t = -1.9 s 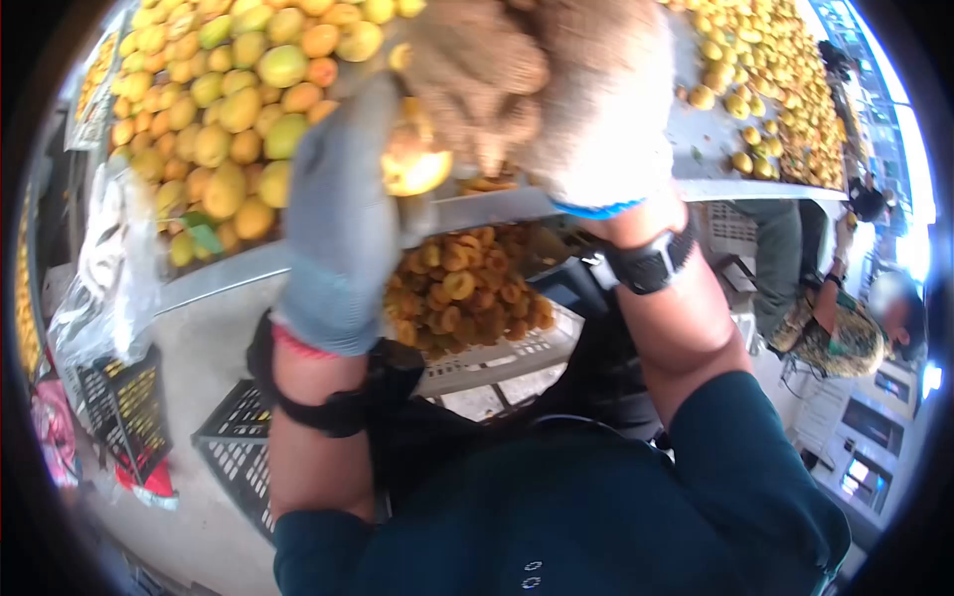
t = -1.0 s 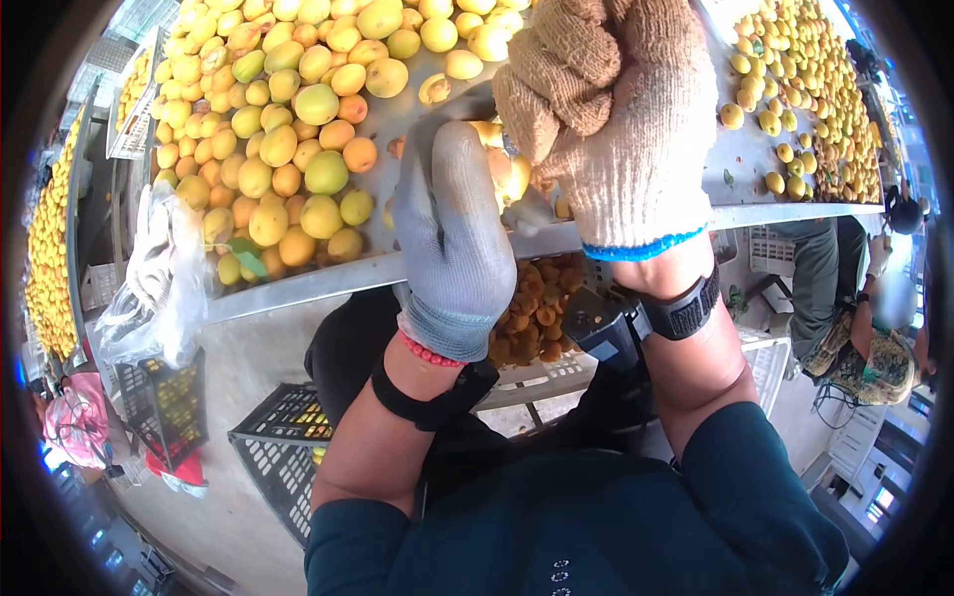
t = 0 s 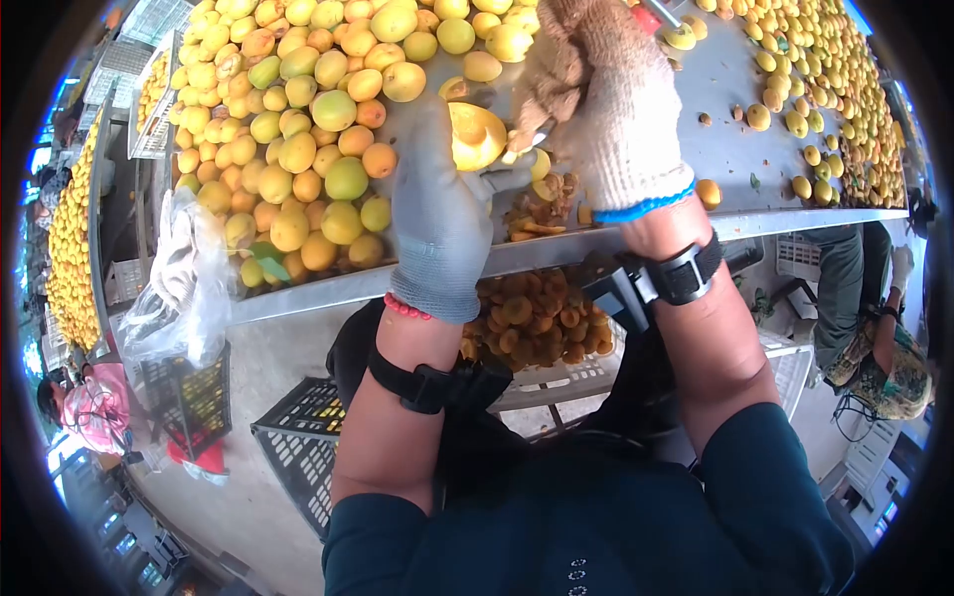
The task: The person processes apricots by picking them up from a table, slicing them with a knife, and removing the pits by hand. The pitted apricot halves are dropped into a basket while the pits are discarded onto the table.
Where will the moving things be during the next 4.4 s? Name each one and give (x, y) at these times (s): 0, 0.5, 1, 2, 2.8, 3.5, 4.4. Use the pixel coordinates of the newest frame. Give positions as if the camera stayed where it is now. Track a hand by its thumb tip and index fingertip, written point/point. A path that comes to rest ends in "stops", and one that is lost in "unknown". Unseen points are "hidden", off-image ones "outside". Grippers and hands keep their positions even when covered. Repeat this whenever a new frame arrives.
red-handled curved knife with scoop end: (644, 21) (648, 41) (653, 56) (757, 84) (682, 139) (647, 228) (686, 232)
yellow apricot half with pit: (473, 137) (446, 197) (537, 295) (537, 295) hidden hidden hidden
yellow-orange apricot half: hidden hidden (470, 204) (562, 304) (658, 287) hidden hidden
small red-orange apricot: (423, 156) (423, 156) (423, 156) (423, 156) (524, 79) (571, 148) (610, 135)
left hand: (455, 117)/(464, 92) (424, 170)/(476, 132) (467, 207)/(450, 169) (434, 231)/(438, 187) (514, 94)/(520, 43) (570, 161)/(557, 103) (588, 100)/(611, 95)
right hand: outside/(576, 17) (594, 41)/(571, 58) (591, 54)/(567, 64) (711, 62)/(685, 76) (662, 151)/(651, 179) (629, 277)/(618, 272) (670, 282)/(637, 313)

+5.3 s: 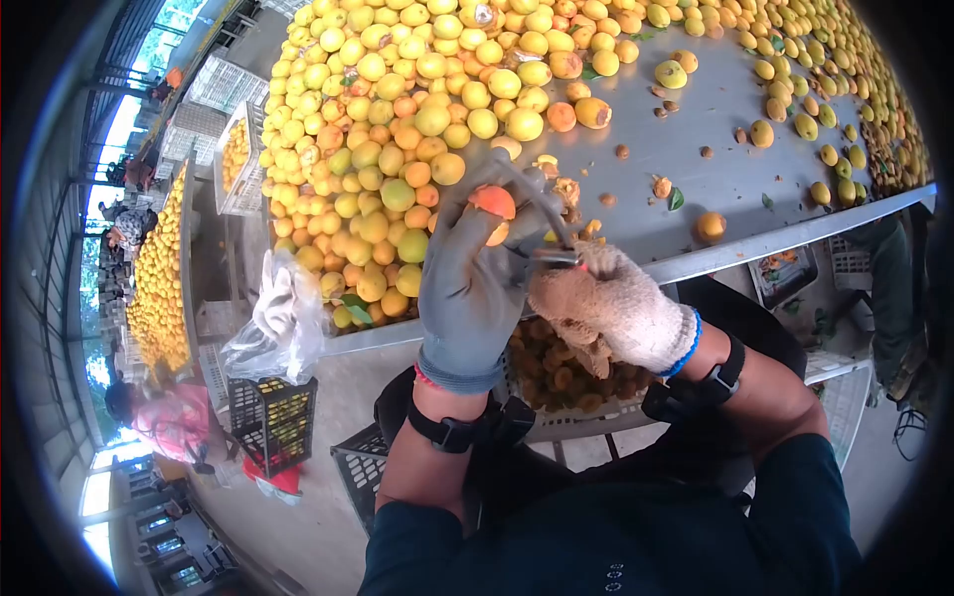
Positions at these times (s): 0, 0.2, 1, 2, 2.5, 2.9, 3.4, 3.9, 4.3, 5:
red-handled curved knife with scoop end: (571, 262) (582, 209) (578, 223) (756, 132) (688, 161) (621, 166) (590, 239) (570, 261) (576, 271) (582, 275)
small red-orange apricot: (492, 210) (491, 221) (532, 213) hidden hidden hidden hidden hidden hidden hidden
orange apricot with brown blemish: (710, 226) (710, 226) (710, 226) (710, 226) (669, 202) (569, 216) (500, 206) (500, 212) (504, 214) (504, 221)
left hand: (480, 210)/(503, 177) (491, 234)/(496, 199) (508, 221)/(522, 211) (546, 237)/(566, 222) (619, 229)/(632, 213) (567, 225)/(566, 199) (498, 236)/(489, 173) (499, 238)/(484, 178) (502, 239)/(490, 171) (484, 244)/(504, 174)
right hand: (537, 286)/(546, 303) (540, 234)/(543, 235) (563, 184)/(550, 210) (730, 146)/(732, 141) (673, 194)/(677, 196) (600, 171)/(595, 205) (566, 268)/(571, 275) (547, 297)/(543, 305) (549, 306)/(551, 313) (555, 315)/(557, 315)

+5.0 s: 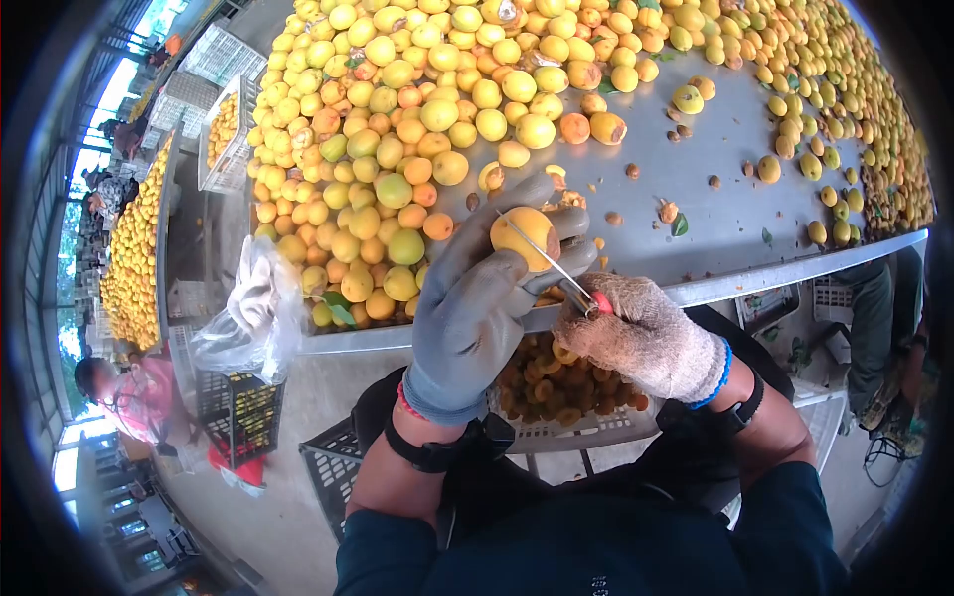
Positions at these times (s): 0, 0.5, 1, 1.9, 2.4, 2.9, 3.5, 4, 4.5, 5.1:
red-handled curved knife with scoop end: (598, 302) (579, 293) (574, 291) (571, 280) (577, 286) (572, 302) (629, 237) (635, 227) (613, 229) (688, 182)
orange apricot with brown blemish: (525, 238) (521, 230) (522, 222) (522, 223) (546, 241) (514, 244) (544, 258) (574, 261) (560, 270) (548, 263)
left hand: (507, 264)/(534, 188) (503, 237)/(546, 199) (495, 224)/(542, 197) (500, 206)/(544, 199) (549, 258)/(552, 196) (519, 255)/(530, 197) (546, 281)/(535, 203) (565, 255)/(578, 221) (541, 249)/(569, 231) (547, 258)/(574, 235)
right hand: (567, 342)/(566, 340) (549, 336)/(540, 339) (548, 317)/(542, 333) (562, 307)/(536, 306) (566, 302)/(539, 318) (543, 329)/(550, 336) (585, 271)/(585, 255) (610, 260)/(596, 253) (576, 261)/(579, 272) (660, 177)/(647, 221)

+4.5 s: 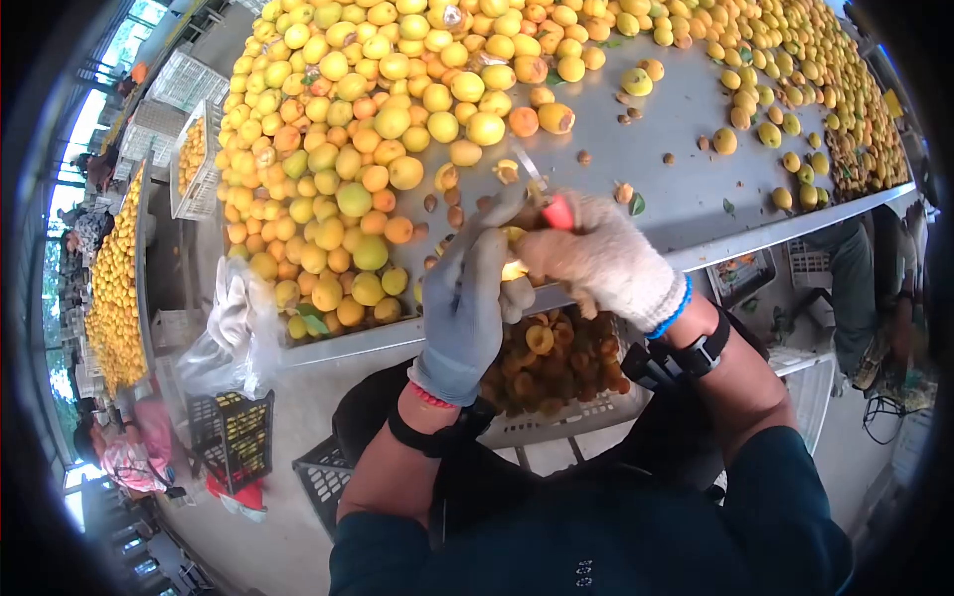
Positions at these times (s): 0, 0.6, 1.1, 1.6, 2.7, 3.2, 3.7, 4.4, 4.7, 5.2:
red-handled curved knife with scoop end: (555, 210) (623, 155) (678, 124) (650, 108) (587, 134) (624, 124) (537, 184) (501, 250) (534, 211) (521, 193)
orange apricot with brown blemish: (511, 256) (497, 251) (542, 260) (537, 249) (546, 242) (530, 251) (489, 313) hidden hidden hidden
left hand: (486, 236)/(516, 217) (491, 244)/(519, 220) (520, 232)/(558, 242) (511, 225)/(545, 236) (554, 249)/(544, 215) (526, 216)/(543, 223) (508, 266)/(536, 274) (563, 367)/(567, 352) (541, 360)/(549, 349) (437, 238)/(462, 235)
right hand: (520, 244)/(527, 255) (593, 153)/(587, 198) (666, 100)/(618, 165) (627, 90)/(594, 154) (596, 119)/(592, 151) (624, 98)/(611, 127) (518, 204)/(531, 197) (517, 264)/(522, 248) (525, 243)/(529, 235) (528, 214)/(541, 199)

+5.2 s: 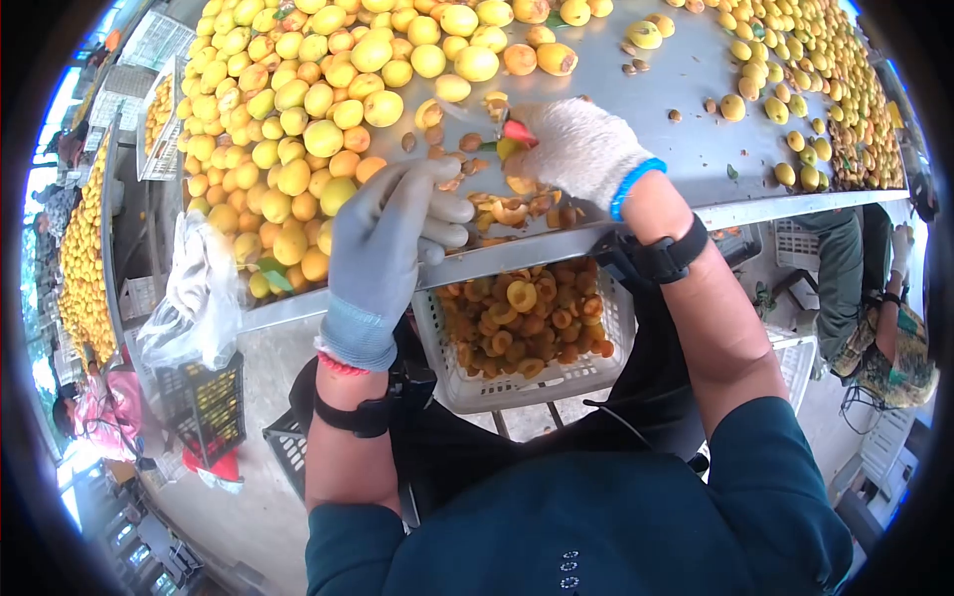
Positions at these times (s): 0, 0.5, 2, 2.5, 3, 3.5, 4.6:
red-handled curved knife with scoop end: (516, 133) (505, 149) (497, 201) (487, 217) (466, 228) (510, 210) (519, 159)
small yellow-green apricot: (510, 149) (450, 178) (425, 147) (434, 159) (418, 177) (425, 163) (470, 203)
left hand: (420, 172)/(450, 171) (447, 182)/(457, 143) (407, 147)/(448, 108) (395, 153)/(463, 128) (367, 156)/(454, 132) (448, 187)/(432, 136) (441, 157)/(488, 139)
right hand: (523, 155)/(537, 141) (476, 204)/(472, 171) (475, 241)/(477, 294) (454, 247)/(463, 290) (441, 257)/(451, 297) (482, 234)/(479, 264) (471, 194)/(479, 212)

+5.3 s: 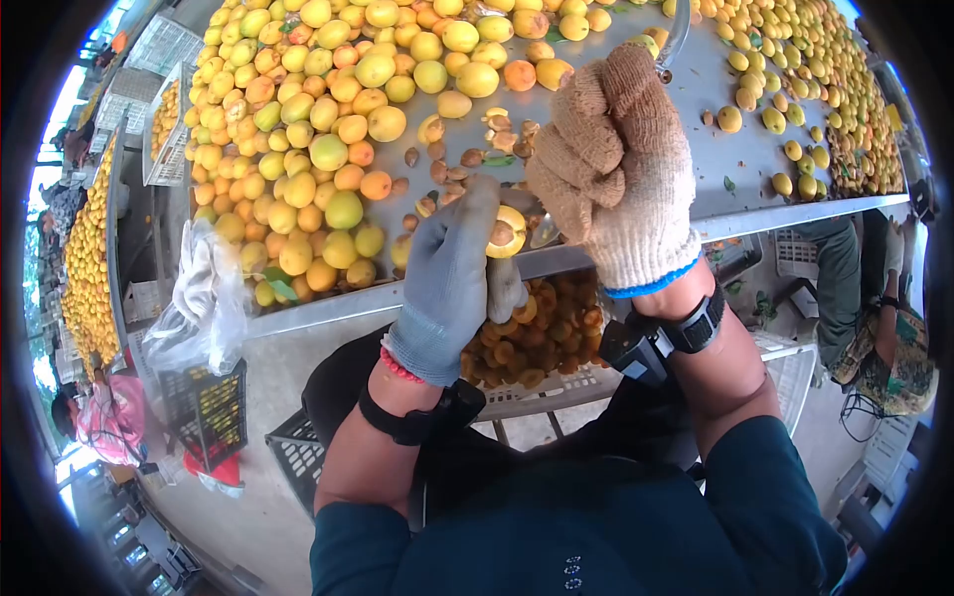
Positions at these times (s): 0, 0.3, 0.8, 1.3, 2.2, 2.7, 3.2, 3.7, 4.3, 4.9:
red-handled curved knife with scoop end: (660, 74) (643, 79) (609, 90) (678, 71) (686, 70) (647, 80) (631, 80) (686, 74) (464, 74) (522, 141)
small yellow-green apricot: (504, 232) (519, 231) (521, 229) (528, 232) (527, 247) (523, 237) (537, 221) (502, 179) hidden hidden
large yellow apricot: (477, 80) (477, 80) (477, 80) (477, 80) (477, 80) (477, 80) (477, 80) (477, 80) (483, 112) (490, 157)
left hand: (481, 175)/(512, 244) (498, 178)/(532, 235) (516, 200)/(518, 220) (514, 195)/(539, 219) (518, 214)/(526, 228) (511, 199)/(523, 204) (523, 190)/(545, 189) (516, 180)/(510, 154) (522, 222)/(536, 203) (472, 191)/(488, 133)
right hand: (633, 57)/(594, 110) (617, 55)/(600, 141) (602, 80)/(578, 112) (651, 47)/(634, 101) (631, 58)/(605, 144) (584, 84)/(559, 111) (612, 66)/(599, 97) (656, 58)/(639, 84) (495, 84)/(492, 77) (477, 193)/(453, 138)

